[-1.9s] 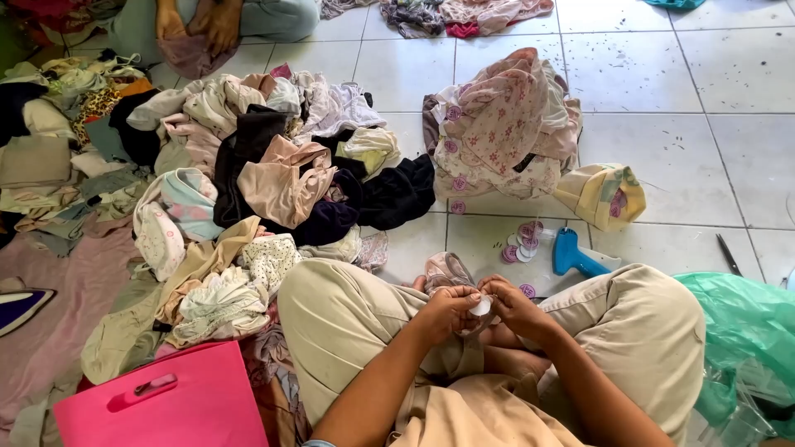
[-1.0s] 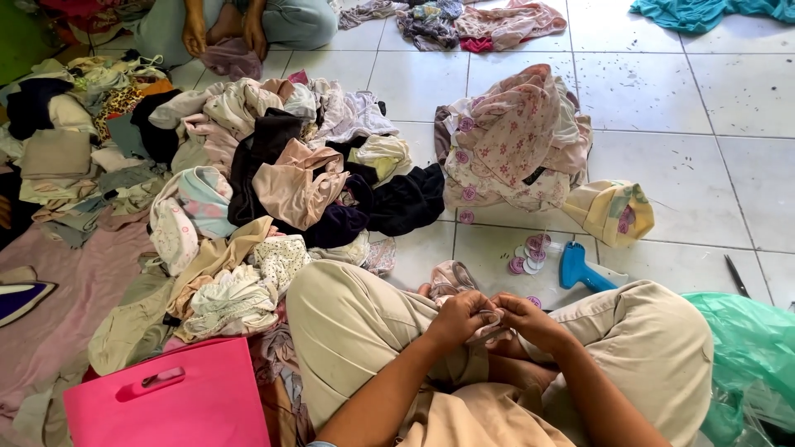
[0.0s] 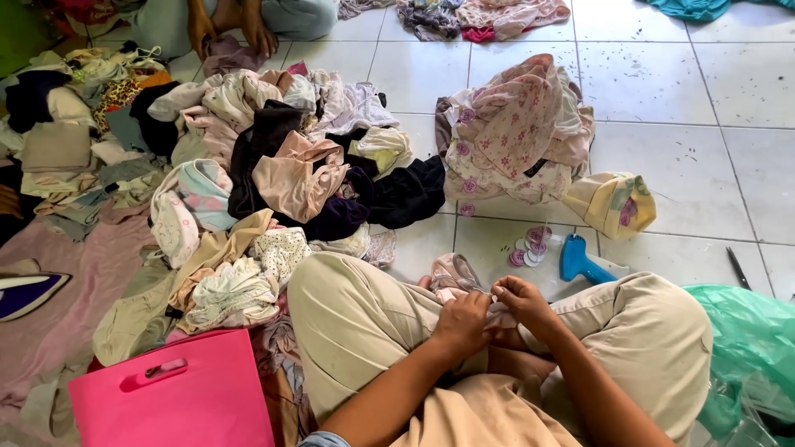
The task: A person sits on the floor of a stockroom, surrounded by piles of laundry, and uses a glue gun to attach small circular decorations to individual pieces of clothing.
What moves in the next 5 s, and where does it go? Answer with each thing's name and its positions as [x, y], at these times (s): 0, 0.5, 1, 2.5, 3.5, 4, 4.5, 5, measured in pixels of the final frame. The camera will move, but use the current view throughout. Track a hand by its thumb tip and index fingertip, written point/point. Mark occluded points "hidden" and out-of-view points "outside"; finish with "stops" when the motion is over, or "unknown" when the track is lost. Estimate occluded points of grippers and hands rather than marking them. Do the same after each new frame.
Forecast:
pale pink underwear with grey trim: [457, 279] [480, 290] [493, 283] [525, 115] stops
peach satin underwear: [298, 176] [298, 176] [298, 176] [319, 172] [325, 177] [348, 184] [384, 233] [430, 239]
left hand: [496, 330]/[485, 309] [432, 266]/[449, 245] [398, 259]/[408, 255] [329, 206]/[319, 201] [352, 214]/[342, 204] [345, 163]/[343, 144] [353, 190]/[361, 179] [400, 193]/[411, 181]
right hand: [495, 288]/[491, 291] [523, 260]/[519, 245] [588, 296]/[579, 282] [437, 288]/[435, 283] [449, 288]/[444, 284] [441, 243]/[445, 226] [479, 234]/[479, 238] [445, 253]/[453, 245]

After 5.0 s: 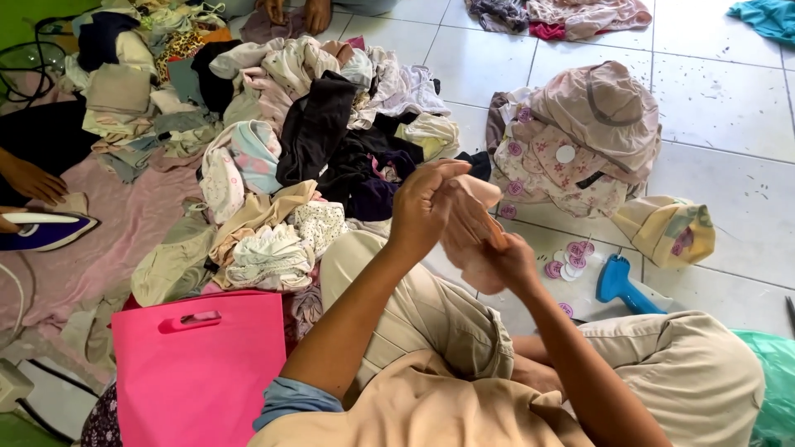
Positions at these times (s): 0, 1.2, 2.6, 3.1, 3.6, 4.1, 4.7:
peach satin underwear: [472, 231] [531, 255] [520, 269] [495, 282] [501, 296] [499, 279] [495, 276]
blue tagging gun: [620, 286] [620, 286] [620, 286] [620, 286] [620, 286] [605, 285] [559, 257]
left hand: [455, 180]/[469, 169] [479, 228]/[481, 224] [426, 208]/[435, 208] [471, 240]/[476, 238] [495, 286]/[495, 288] [488, 260]/[497, 269] [487, 256]/[494, 260]
right hand: [479, 246]/[488, 239] [570, 206]/[566, 201] [601, 265]/[592, 263] [531, 293]/[529, 265] [527, 302]/[525, 301] [613, 319]/[628, 282] [560, 295]/[556, 267]

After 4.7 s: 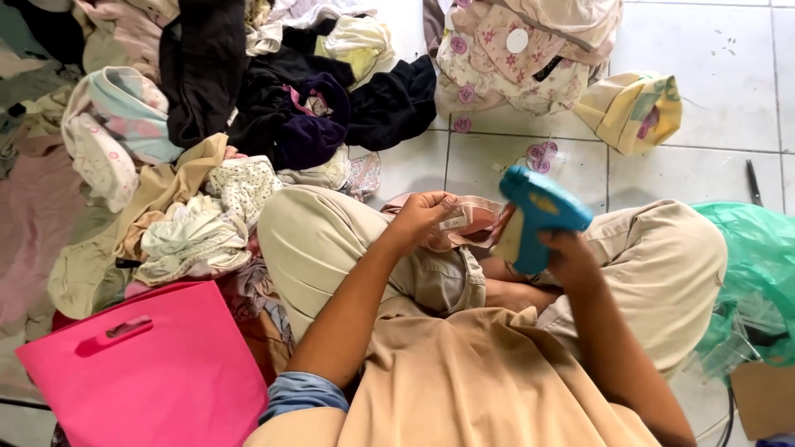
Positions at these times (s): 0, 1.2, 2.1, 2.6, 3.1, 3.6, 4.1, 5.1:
blue tagging gun: [537, 214] [508, 270] [525, 285] [523, 287] [520, 276] [535, 261] [525, 258] [522, 257]
left hand: [453, 200]/[461, 201] [462, 213]/[464, 207] [487, 241]/[496, 231] [483, 237]/[482, 225] [476, 239]/[478, 225] [474, 231]/[472, 223] [473, 230]/[476, 230] [466, 228]/[470, 228]
right hand: [538, 239]/[530, 204] [487, 277]/[494, 247] [488, 267]/[498, 250] [489, 269]/[499, 251] [489, 276]/[502, 247] [495, 257]/[491, 249] [512, 260]/[504, 231] [509, 262]/[501, 226]

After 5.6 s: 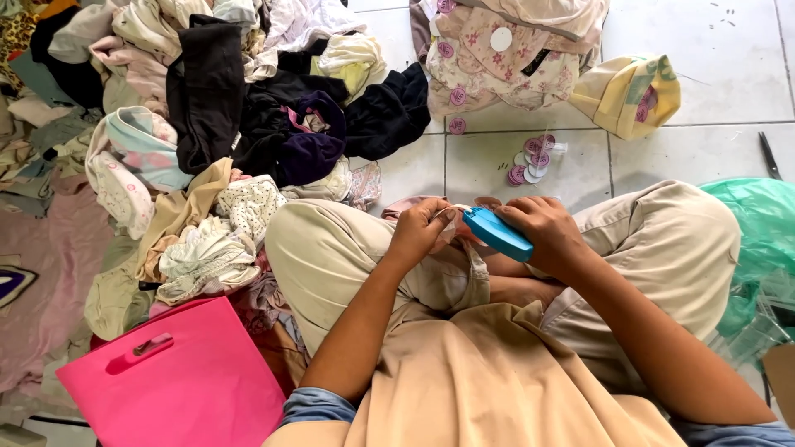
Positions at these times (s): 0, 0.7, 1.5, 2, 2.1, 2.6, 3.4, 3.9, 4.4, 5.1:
peach satin underwear: [447, 221] [479, 214] [495, 185] [415, 202] stops
blue tagging gun: [498, 233] [604, 154] [596, 167] stops
clear strip of plastic tag fasteners: [555, 149] [555, 149] [561, 138] [536, 145] [509, 159] [461, 201] [452, 196] [455, 197] [448, 192] [457, 194]
left hand: [452, 214]/[454, 215] [459, 236]/[458, 226] [482, 235]/[460, 208] [474, 226]/[463, 208] [479, 219]/[472, 202] [463, 204]/[460, 204] [469, 206]/[467, 209] [471, 205]/[469, 209] [465, 206]/[461, 212] [457, 200]/[456, 206]
right hand: [511, 240]/[493, 208] [610, 187]/[627, 149] [562, 160]/[563, 152] [530, 177]/[533, 174] [502, 190]/[505, 190] [463, 224]/[467, 212] [472, 213]/[467, 212] [473, 212]/[468, 217] [482, 208]/[475, 215] [483, 220]/[482, 230]

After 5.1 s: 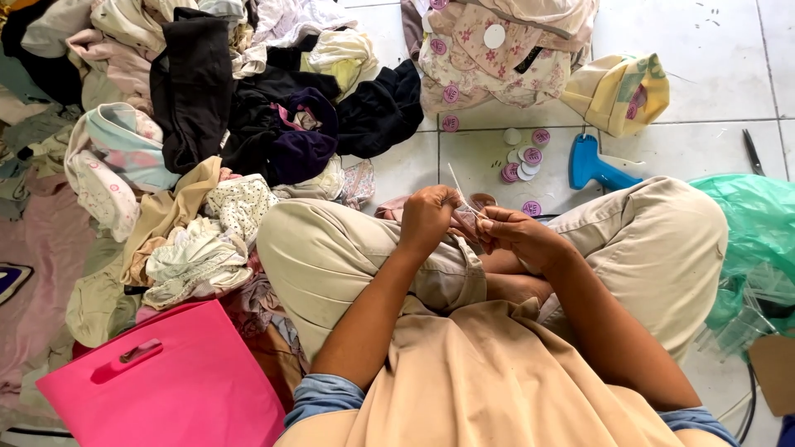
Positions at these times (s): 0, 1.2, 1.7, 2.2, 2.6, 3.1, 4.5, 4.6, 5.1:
peach satin underwear: [457, 221] [457, 221] [457, 221] [457, 221] [432, 216] [437, 205] [461, 213] [468, 216] [486, 224]
clear strip of plastic tag fasteners: [465, 196] [489, 162] [465, 201] [466, 199] hidden hidden hidden hidden hidden
left hand: [458, 200]/[457, 205] [443, 181]/[437, 172] [463, 198]/[464, 195] [462, 207]/[463, 205] [417, 205]/[396, 211] [424, 195]/[422, 196] [415, 190]/[421, 192] [434, 198]/[428, 181] [476, 217]/[485, 195]
right hand: [484, 220]/[483, 230] [505, 169]/[503, 170] [468, 207]/[465, 205] [472, 199]/[468, 199] [460, 225]/[456, 221] [445, 218]/[449, 217] [510, 197]/[506, 198] [505, 201]/[501, 201] [494, 210]/[492, 212]

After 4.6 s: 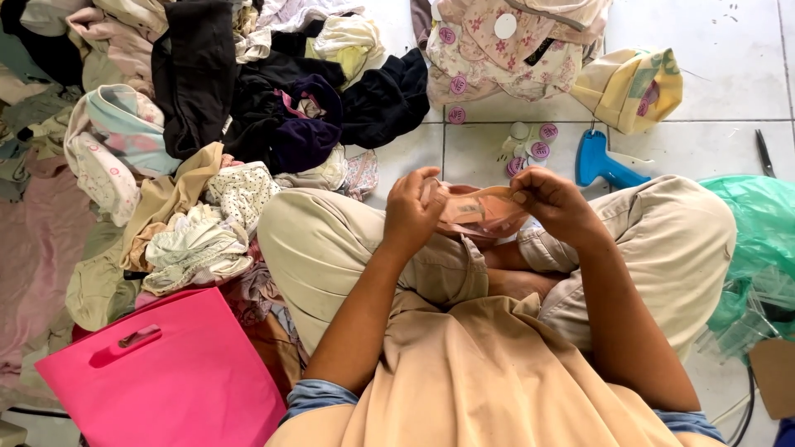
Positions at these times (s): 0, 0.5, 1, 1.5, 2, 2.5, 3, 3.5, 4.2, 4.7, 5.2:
peach satin underwear: [477, 211] [495, 220] [488, 219] [489, 219] [483, 214] [483, 216] [478, 216] [473, 219] [478, 219] [476, 220] [466, 201]
left hand: [443, 192]/[437, 174] [485, 213]/[494, 190] [471, 205]/[466, 212] [467, 206]/[470, 204] [467, 206]/[471, 206] [474, 211]/[477, 206] [469, 212]/[477, 207] [472, 219]/[477, 215] [464, 207]/[465, 207] [458, 205]/[458, 204] [410, 177]/[412, 172]
right hand: [516, 197]/[511, 197] [504, 207]/[502, 209] [510, 202]/[508, 202] [512, 198]/[510, 197] [502, 204]/[501, 207] [497, 207]/[495, 211] [491, 208]/[492, 218] [488, 219]/[486, 223] [499, 205]/[492, 211] [505, 201]/[497, 203] [521, 173]/[513, 172]

